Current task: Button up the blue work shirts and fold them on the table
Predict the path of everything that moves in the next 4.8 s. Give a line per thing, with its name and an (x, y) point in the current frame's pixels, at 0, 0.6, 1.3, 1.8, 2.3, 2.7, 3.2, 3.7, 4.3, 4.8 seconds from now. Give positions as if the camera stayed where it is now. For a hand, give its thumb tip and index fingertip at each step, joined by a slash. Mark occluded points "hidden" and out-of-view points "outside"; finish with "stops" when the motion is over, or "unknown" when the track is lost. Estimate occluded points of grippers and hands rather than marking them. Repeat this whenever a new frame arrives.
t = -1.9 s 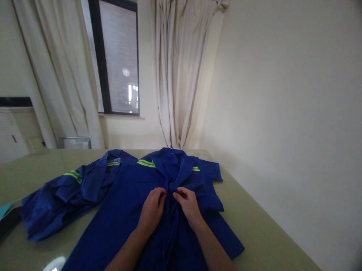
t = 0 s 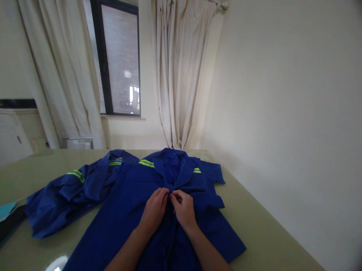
right hand: (171, 194)/(168, 197) (173, 200)/(168, 201) (172, 201)/(169, 201) (174, 199)/(170, 199) (174, 201)/(170, 200) (173, 200)/(170, 199) (174, 201)/(170, 200) (173, 202)/(171, 202) (169, 202)/(170, 202) (170, 198)/(170, 196)

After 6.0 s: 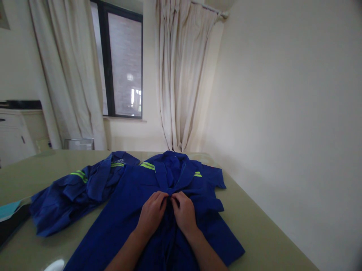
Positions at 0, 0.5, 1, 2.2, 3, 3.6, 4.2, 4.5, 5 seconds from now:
blue work shirt with neon stripes: (169, 209) (169, 209) (169, 209) (168, 213) (172, 230) (177, 219) (175, 221) stops
left hand: (165, 199)/(170, 197) (165, 198)/(170, 199) (165, 198)/(168, 199) (163, 197)/(167, 201) (161, 236)/(169, 223) (174, 204)/(177, 199) (171, 209)/(175, 206) (177, 202)/(176, 198) (173, 205)/(174, 197)
right hand: (173, 198)/(168, 199) (174, 198)/(171, 200) (173, 200)/(167, 201) (177, 199)/(173, 196) (182, 201)/(189, 210) (189, 194)/(187, 187) (175, 199)/(173, 196) (174, 202)/(175, 194) (186, 200)/(181, 201)

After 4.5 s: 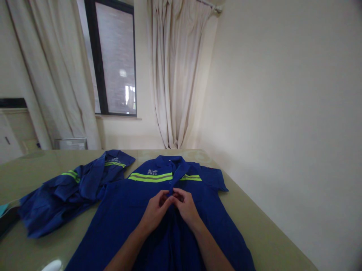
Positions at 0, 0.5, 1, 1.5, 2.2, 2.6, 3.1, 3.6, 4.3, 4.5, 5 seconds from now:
left hand: (172, 197)/(172, 193) (168, 199)/(169, 193) (171, 196)/(172, 195) (171, 196)/(168, 192) (169, 194)/(171, 192) (168, 203)/(171, 204) (168, 201)/(172, 202) (169, 200)/(173, 202) (168, 199)/(172, 200) stops
right hand: (169, 196)/(170, 189) (181, 195)/(176, 196) (182, 194)/(174, 195) (183, 193)/(174, 193) (177, 192)/(176, 199) (177, 198)/(176, 198) (174, 199)/(174, 199) (174, 198)/(173, 196) (175, 194)/(171, 200) (172, 198)/(171, 198) (173, 200)/(171, 201)

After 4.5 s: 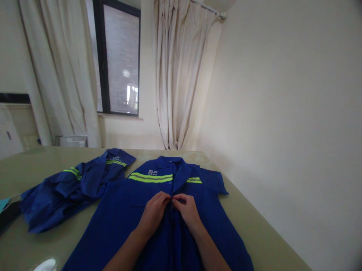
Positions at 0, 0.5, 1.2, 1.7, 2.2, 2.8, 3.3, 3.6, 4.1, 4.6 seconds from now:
blue work shirt with neon stripes: (171, 218) (172, 218) (171, 218) (169, 220) (165, 225) (165, 227) stops
left hand: (168, 200)/(172, 201) (171, 199)/(172, 200) (169, 203)/(174, 201) (161, 205)/(170, 194) (162, 198)/(164, 192) (165, 189)/(166, 191) (165, 193)/(170, 193) (165, 193)/(168, 193) (164, 194)/(168, 195) (165, 191)/(166, 190)
right hand: (173, 199)/(171, 199) (173, 202)/(171, 202) (172, 199)/(171, 202) (177, 199)/(173, 200) (172, 192)/(172, 192) (172, 191)/(171, 192) (172, 194)/(169, 193) (170, 190)/(167, 196) (170, 195)/(166, 195) (170, 193)/(167, 194)

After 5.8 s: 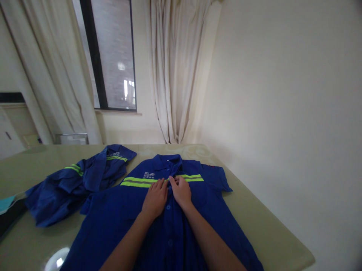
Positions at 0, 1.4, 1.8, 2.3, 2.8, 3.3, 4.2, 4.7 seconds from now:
blue work shirt with neon stripes: (169, 219) (168, 226) (168, 226) (168, 225) (168, 225) (161, 216) (166, 203) (166, 209)
left hand: (166, 189)/(168, 181) (165, 176)/(168, 175) (166, 173)/(167, 171) (166, 174)/(166, 171) (161, 173)/(162, 175) (156, 169)/(160, 168) (155, 230)/(159, 209) unknown
right hand: (171, 176)/(172, 181) (170, 178)/(167, 173) (170, 175)/(166, 174) (170, 175)/(168, 176) (178, 172)/(176, 169) (163, 194)/(161, 185) (170, 203)/(165, 192) unknown

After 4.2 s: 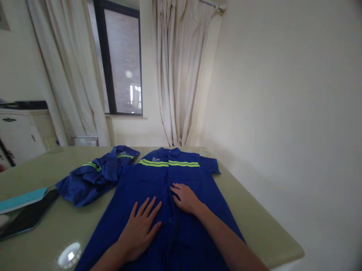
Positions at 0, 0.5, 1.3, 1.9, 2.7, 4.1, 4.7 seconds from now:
blue work shirt with neon stripes: (169, 199) (170, 206) (171, 216) (171, 211) (176, 212) (172, 207) (173, 199)

